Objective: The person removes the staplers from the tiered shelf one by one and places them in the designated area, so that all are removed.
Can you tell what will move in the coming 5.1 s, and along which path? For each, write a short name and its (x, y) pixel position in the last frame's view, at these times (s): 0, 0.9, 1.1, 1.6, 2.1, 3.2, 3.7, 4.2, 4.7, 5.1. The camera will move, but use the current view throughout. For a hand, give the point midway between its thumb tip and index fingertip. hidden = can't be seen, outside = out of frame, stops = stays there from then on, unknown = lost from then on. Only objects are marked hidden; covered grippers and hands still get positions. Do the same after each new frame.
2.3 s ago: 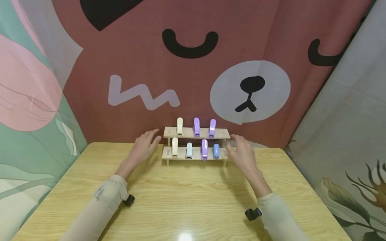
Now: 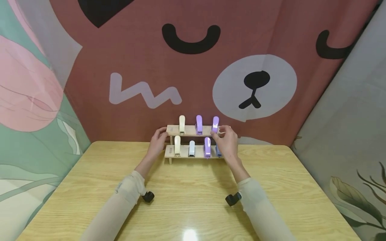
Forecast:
purple stapler: (215, 125) (215, 125) (215, 125) (215, 125) (216, 125) (222, 124) (231, 124) (245, 127) (254, 132) (262, 136)
right hand: (217, 130) (215, 131) (215, 131) (216, 131) (217, 132) (224, 129) (236, 131) (251, 133) (260, 137) (267, 141)

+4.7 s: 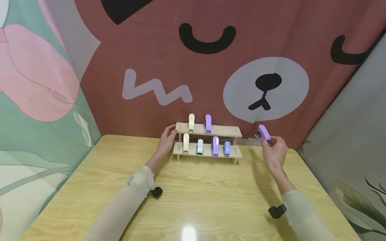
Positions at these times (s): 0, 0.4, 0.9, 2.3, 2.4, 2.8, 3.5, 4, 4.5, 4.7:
purple stapler: (263, 133) (269, 137) (275, 140) (290, 149) (290, 149) (291, 151) (289, 151) stops
right hand: (269, 139) (276, 144) (281, 146) (296, 156) (295, 156) (297, 158) (299, 159) (297, 155) (285, 148) (280, 148)

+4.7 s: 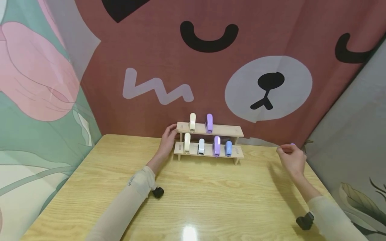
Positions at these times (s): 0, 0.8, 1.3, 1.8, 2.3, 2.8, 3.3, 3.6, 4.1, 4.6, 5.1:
right hand: (282, 148) (256, 142) (245, 138) (231, 135) (218, 131) (213, 129) (210, 129) (210, 129) (211, 129) (213, 129) (215, 128)

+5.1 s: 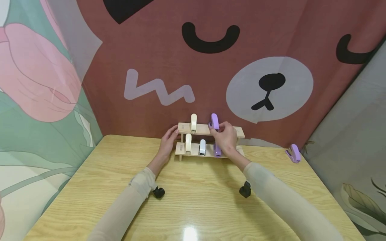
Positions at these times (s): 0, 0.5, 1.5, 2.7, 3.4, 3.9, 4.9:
purple stapler: (215, 122) (224, 122) (247, 126) (270, 139) (281, 146) (284, 150) (285, 152)
right hand: (216, 128) (225, 128) (249, 132) (273, 145) (283, 153) (285, 157) (288, 160)

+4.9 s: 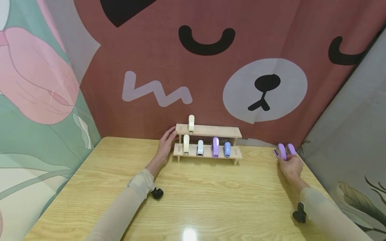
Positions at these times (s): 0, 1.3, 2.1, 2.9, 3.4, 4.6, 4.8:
right hand: (285, 159) (279, 157) (259, 154) (241, 147) (226, 145) (195, 134) (193, 131)

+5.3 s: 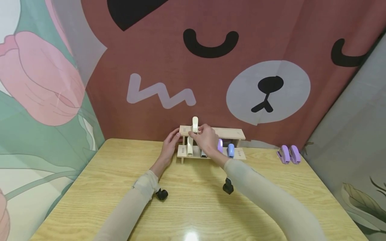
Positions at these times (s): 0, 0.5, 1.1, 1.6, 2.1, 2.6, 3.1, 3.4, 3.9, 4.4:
cream stapler: (195, 125) (195, 125) (197, 124) (202, 123) (211, 123) (224, 124) (239, 128) (249, 129) (264, 135) (271, 141)
right hand: (195, 131) (196, 133) (197, 132) (202, 131) (213, 132) (227, 133) (240, 137) (250, 138) (265, 143) (272, 149)

